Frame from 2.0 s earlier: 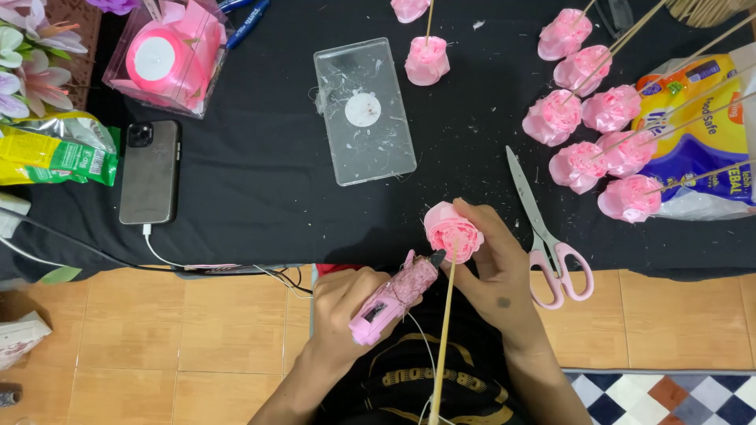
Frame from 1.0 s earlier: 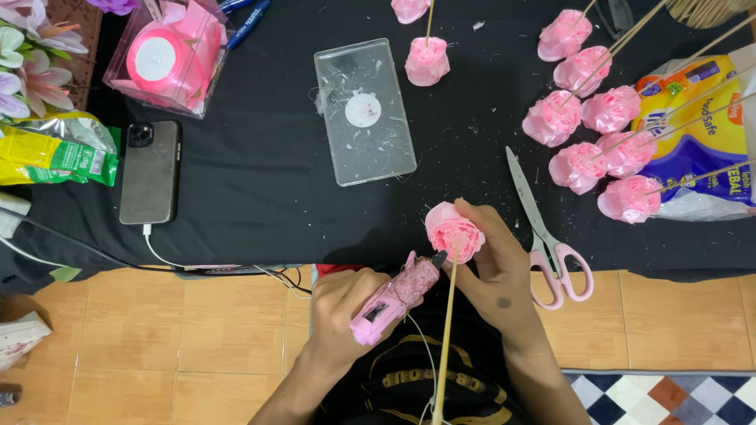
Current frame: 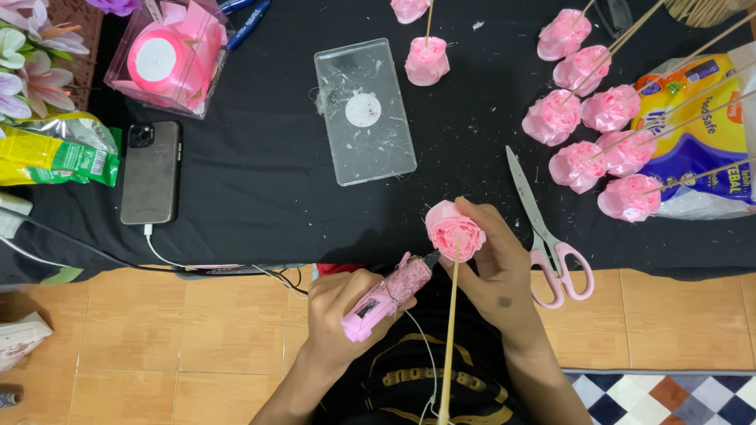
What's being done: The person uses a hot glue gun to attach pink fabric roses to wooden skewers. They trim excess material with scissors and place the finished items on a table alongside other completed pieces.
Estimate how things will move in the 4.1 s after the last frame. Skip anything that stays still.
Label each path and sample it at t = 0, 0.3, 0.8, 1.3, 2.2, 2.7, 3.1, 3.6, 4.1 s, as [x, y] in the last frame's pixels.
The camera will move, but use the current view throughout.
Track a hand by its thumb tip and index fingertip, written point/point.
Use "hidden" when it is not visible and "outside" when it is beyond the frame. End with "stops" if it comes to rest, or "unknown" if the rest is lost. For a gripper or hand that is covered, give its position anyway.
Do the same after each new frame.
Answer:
pink hot glue gun: [390, 295] [388, 296] [373, 309] [360, 283] [353, 237] [328, 160] [339, 172] stops
pink fabric rose on a skewer: [455, 231] [455, 231] [455, 220] [457, 221] [451, 231] [456, 229] [449, 231] [448, 220] [522, 76]
left hand: [415, 295]/[376, 299] [415, 295]/[375, 300] [414, 309]/[373, 282] [380, 288]/[374, 277] [368, 252]/[352, 223] [322, 192]/[300, 159] [437, 293]/[426, 256] [440, 286]/[436, 287] [532, 5]/[517, 29]
right hand: [442, 255]/[455, 203] [442, 255]/[454, 202] [445, 242]/[456, 192] [444, 247]/[460, 194] [441, 254]/[452, 203] [442, 258]/[456, 199] [440, 256]/[448, 201] [486, 229]/[462, 195] [532, 296]/[489, 244]

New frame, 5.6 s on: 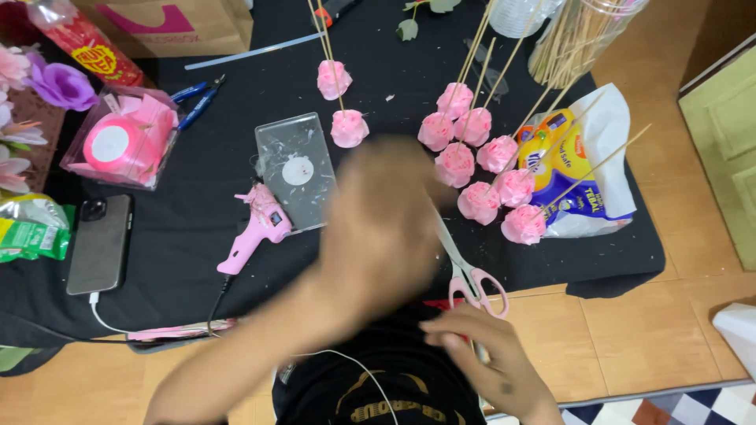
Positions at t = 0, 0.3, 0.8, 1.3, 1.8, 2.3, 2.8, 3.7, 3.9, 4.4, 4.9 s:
pink fabric rose on a skewer: [348, 129] [348, 129] [348, 129] [374, 168] [401, 240] [395, 241] [405, 241] [443, 351] [438, 349] [380, 290] [407, 287]
left hand: [413, 198]/[440, 194] [454, 390]/[453, 335] [340, 75]/[324, 51] [325, 174]/[334, 178] [341, 328]/[334, 325] [340, 333]/[339, 326] [349, 355]/[357, 349] [392, 318]/[415, 324] [386, 326]/[415, 326] [306, 269]/[312, 286] [331, 307]/[263, 263]
right hand: [444, 337]/[423, 330] [423, 361]/[402, 322] [475, 345]/[454, 335] [416, 269]/[441, 213] [391, 271]/[412, 222] [384, 273]/[404, 223] [404, 260]/[416, 221] [350, 392]/[363, 319] [353, 388]/[390, 334] [350, 341]/[378, 257] [367, 308]/[386, 252]

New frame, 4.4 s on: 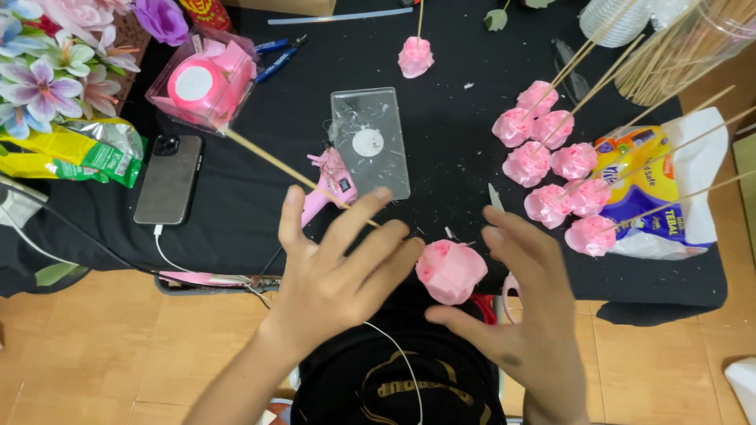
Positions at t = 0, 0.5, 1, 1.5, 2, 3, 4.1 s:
pink fabric rose on a skewer: [450, 270] [465, 270] [442, 231] [434, 239] [428, 274] [427, 277] [429, 283]
pink-handled scissors: [506, 246] [506, 246] [532, 254] [520, 301] [512, 305] [510, 315] [505, 316]
left hand: [413, 233]/[413, 251] [418, 276]/[357, 221] [422, 225]/[432, 218] [409, 227]/[417, 221] [408, 231]/[422, 224] [408, 233]/[423, 223] [413, 241]/[424, 229]
right hand: [431, 312]/[489, 233] [442, 285]/[466, 233] [521, 301]/[532, 270] [516, 336]/[506, 300] [498, 343]/[509, 307] [513, 352]/[516, 309] [494, 341]/[508, 307]

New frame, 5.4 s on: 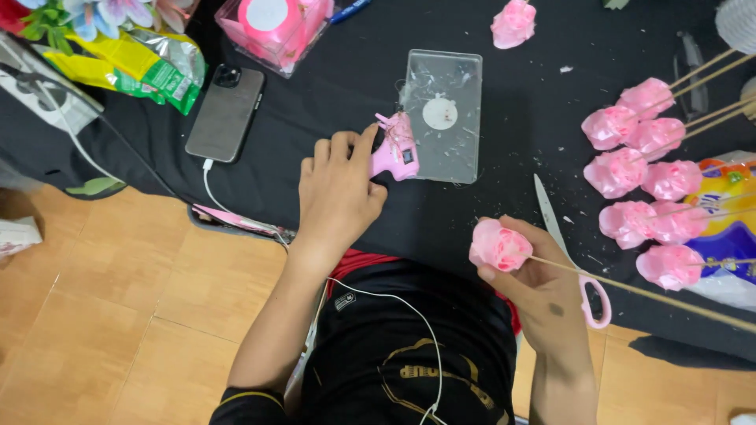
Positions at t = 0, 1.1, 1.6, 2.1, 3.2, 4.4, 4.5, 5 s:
pink hot glue gun: [393, 149] [446, 269] [444, 267] [439, 268] [436, 268] [475, 290] [471, 290] [421, 250]
pink fabric rose on a skewer: [500, 246] [495, 226] [494, 227] [496, 223] [502, 220] [486, 239] [491, 237] [505, 229]
left hand: [366, 186]/[371, 128] [452, 268]/[436, 266] [447, 263]/[432, 265] [441, 264]/[427, 268] [438, 266]/[423, 270] [489, 281]/[498, 263] [488, 291]/[498, 253] [438, 270]/[434, 251]
right hand: [483, 268]/[502, 222] [478, 245]/[502, 204] [476, 245]/[499, 204] [477, 242]/[502, 201] [481, 237]/[507, 198] [477, 274]/[493, 218] [478, 269]/[493, 220] [493, 249]/[517, 209]

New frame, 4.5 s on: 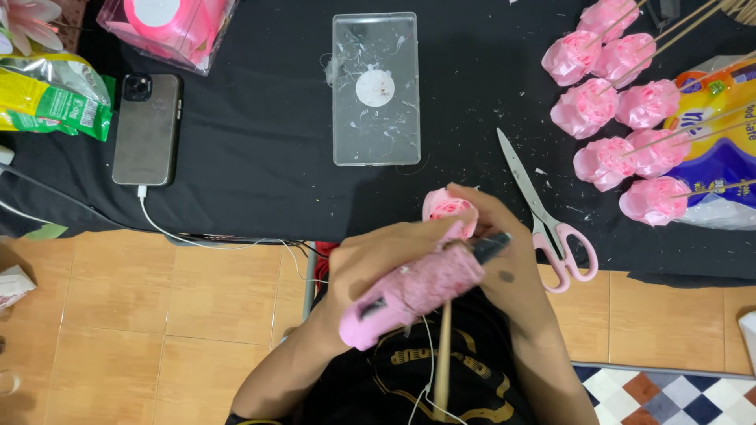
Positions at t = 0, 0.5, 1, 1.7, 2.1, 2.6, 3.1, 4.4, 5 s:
pink hot glue gun: [419, 289] [376, 243] [413, 258] [409, 260] [400, 268] [424, 267] stops
pink fabric rose on a skewer: [450, 213] [463, 201] [460, 201] [463, 199] [467, 194] [470, 197] [471, 198] [477, 196] [477, 194]
left hand: [439, 286]/[445, 241] [400, 259]/[392, 239] [427, 262]/[406, 260] [420, 260]/[399, 263] [410, 261]/[404, 251] [428, 264]/[417, 259] [435, 265]/[415, 260] [436, 268]/[412, 263] [437, 271]/[412, 269]
right hand: [441, 250]/[450, 192] [453, 226]/[473, 176] [453, 228]/[475, 171] [455, 222]/[479, 169] [455, 221]/[480, 164] [458, 222]/[487, 165] [457, 224]/[485, 173] [463, 219]/[493, 176] [464, 218]/[492, 175]

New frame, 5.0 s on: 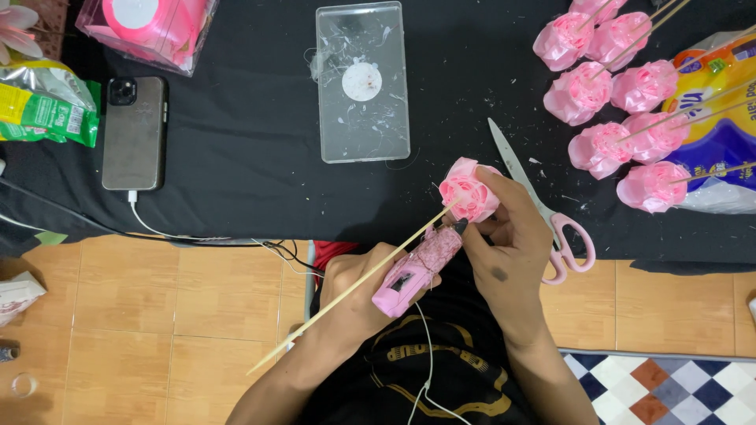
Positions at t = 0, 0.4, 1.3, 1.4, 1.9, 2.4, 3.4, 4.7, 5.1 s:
pink hot glue gun: [419, 269] [420, 271] [324, 300] [307, 295] [320, 264] [410, 285] [417, 282] [312, 193] [336, 200]
pink fabric rose on a skewer: [469, 190] [467, 189] [439, 209] [435, 208] [428, 244] [479, 198] [477, 203] [482, 199] [485, 196]
left hand: [429, 270]/[404, 268] [434, 273]/[410, 268] [403, 246]/[404, 236] [374, 242]/[386, 237] [416, 257]/[402, 245] [435, 299]/[411, 269] [431, 277]/[402, 279] [336, 243]/[350, 222] [325, 250]/[329, 175]
right hand: [456, 215]/[483, 170] [449, 212]/[478, 168] [421, 234]/[447, 192] [421, 242]/[446, 187] [424, 272]/[415, 217] [469, 226]/[499, 173] [467, 224]/[498, 183] [469, 223]/[494, 173] [459, 217]/[502, 182]

